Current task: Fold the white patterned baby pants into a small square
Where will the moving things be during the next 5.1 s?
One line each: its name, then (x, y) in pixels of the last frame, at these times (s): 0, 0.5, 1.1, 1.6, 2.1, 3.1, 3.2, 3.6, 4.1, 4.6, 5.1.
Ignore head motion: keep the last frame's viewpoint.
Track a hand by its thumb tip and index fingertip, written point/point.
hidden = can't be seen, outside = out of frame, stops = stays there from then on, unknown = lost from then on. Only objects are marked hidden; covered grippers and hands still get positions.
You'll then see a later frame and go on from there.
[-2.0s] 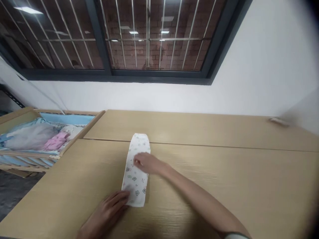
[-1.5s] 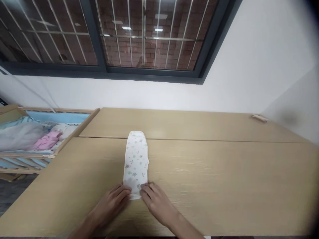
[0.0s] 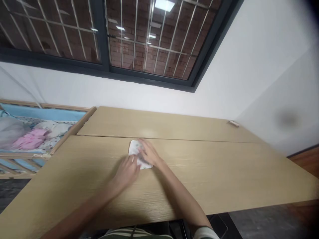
white patterned baby pants: (140, 154) (139, 154) (139, 154) (137, 150) (141, 148) (137, 149) (138, 148) (139, 147) (139, 149) (140, 152) (140, 148)
left hand: (139, 161)/(138, 155) (142, 179)/(139, 166) (132, 167)/(135, 168) (131, 155)/(133, 156) (131, 149)/(130, 150) (138, 157)/(133, 145) (138, 157)/(133, 145) (139, 157)/(137, 147) (132, 148)/(133, 147) (136, 155)/(134, 152) (151, 175)/(148, 164)
right hand: (139, 147)/(138, 139) (133, 157)/(129, 150) (144, 140)/(145, 133) (144, 172)/(142, 155) (148, 147)/(147, 147) (142, 148)/(144, 139) (143, 148)/(147, 139) (143, 155)/(142, 143) (144, 147)/(150, 138) (144, 142)/(145, 141) (134, 158)/(129, 149)

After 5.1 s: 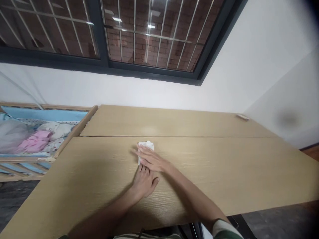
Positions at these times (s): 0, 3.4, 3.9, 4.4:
white patterned baby pants: (146, 150) hidden hidden (139, 160)

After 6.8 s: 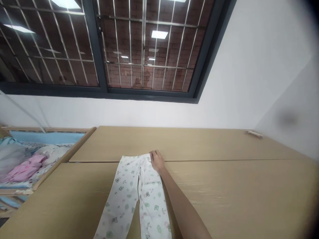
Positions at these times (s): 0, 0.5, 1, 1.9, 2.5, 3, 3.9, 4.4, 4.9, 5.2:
white patterned baby pants: (136, 194) (136, 198) (135, 200) (121, 204) (118, 207) (118, 205) (133, 191) (131, 190) (130, 200) (135, 187)
right hand: (152, 154)/(150, 154) (152, 153)/(150, 153) (151, 153)/(150, 154) (131, 152)/(132, 152) (112, 162)/(115, 157) (104, 208)/(102, 190) (134, 164)/(130, 157) (137, 237)/(129, 229) (139, 214)/(138, 217) (143, 170)/(145, 166)

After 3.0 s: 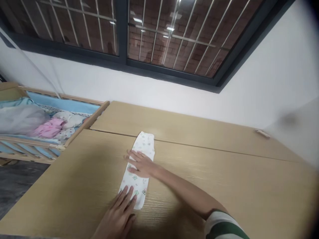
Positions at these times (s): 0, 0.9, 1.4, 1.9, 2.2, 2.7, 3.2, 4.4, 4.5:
white patterned baby pants: (139, 170) (150, 162) (151, 161) (154, 168) (154, 160) (155, 158) (155, 156) (153, 159) (153, 159)
left hand: (132, 211)/(138, 197) (142, 191)/(150, 187) (145, 187)/(147, 188) (144, 180)/(148, 176) (149, 146)/(148, 143) (151, 156)/(151, 151) (153, 186)/(148, 175) (146, 179)/(148, 170) (144, 178)/(148, 171)
right hand: (128, 170)/(125, 157) (151, 142)/(148, 135) (157, 194)/(151, 188) (164, 179)/(162, 181) (163, 148)/(164, 145) (160, 146)/(161, 140) (141, 172)/(135, 162) (154, 145)/(155, 135) (155, 148)/(156, 139)

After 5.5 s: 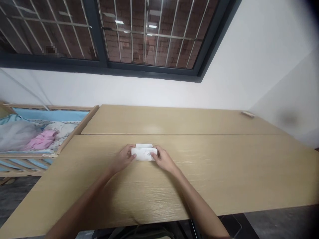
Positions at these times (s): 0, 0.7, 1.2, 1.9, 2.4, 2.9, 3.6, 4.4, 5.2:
white patterned baby pants: (145, 153) (145, 145) (145, 150) (145, 150) (145, 152) (143, 149) (144, 151) (108, 200) outside
left hand: (136, 154)/(135, 147) (148, 156)/(144, 141) (145, 159)/(142, 146) (139, 152)/(140, 150) (140, 156)/(139, 152) (152, 174)/(150, 165) (144, 161)/(145, 157) (104, 196)/(96, 198) unknown
right hand: (152, 152)/(150, 148) (142, 153)/(141, 140) (150, 150)/(152, 139) (151, 145)/(155, 138) (144, 141)/(146, 135) (139, 159)/(133, 155) (146, 138)/(146, 132) (114, 191)/(120, 187) outside/(44, 234)

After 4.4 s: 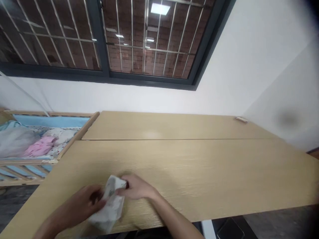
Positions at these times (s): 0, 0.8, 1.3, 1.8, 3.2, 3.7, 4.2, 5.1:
white patterned baby pants: (111, 202) outside (81, 208) (108, 182) (139, 166) (141, 166) (140, 166) (128, 170)
right hand: (116, 194)/(121, 190) outside/(50, 234) unknown

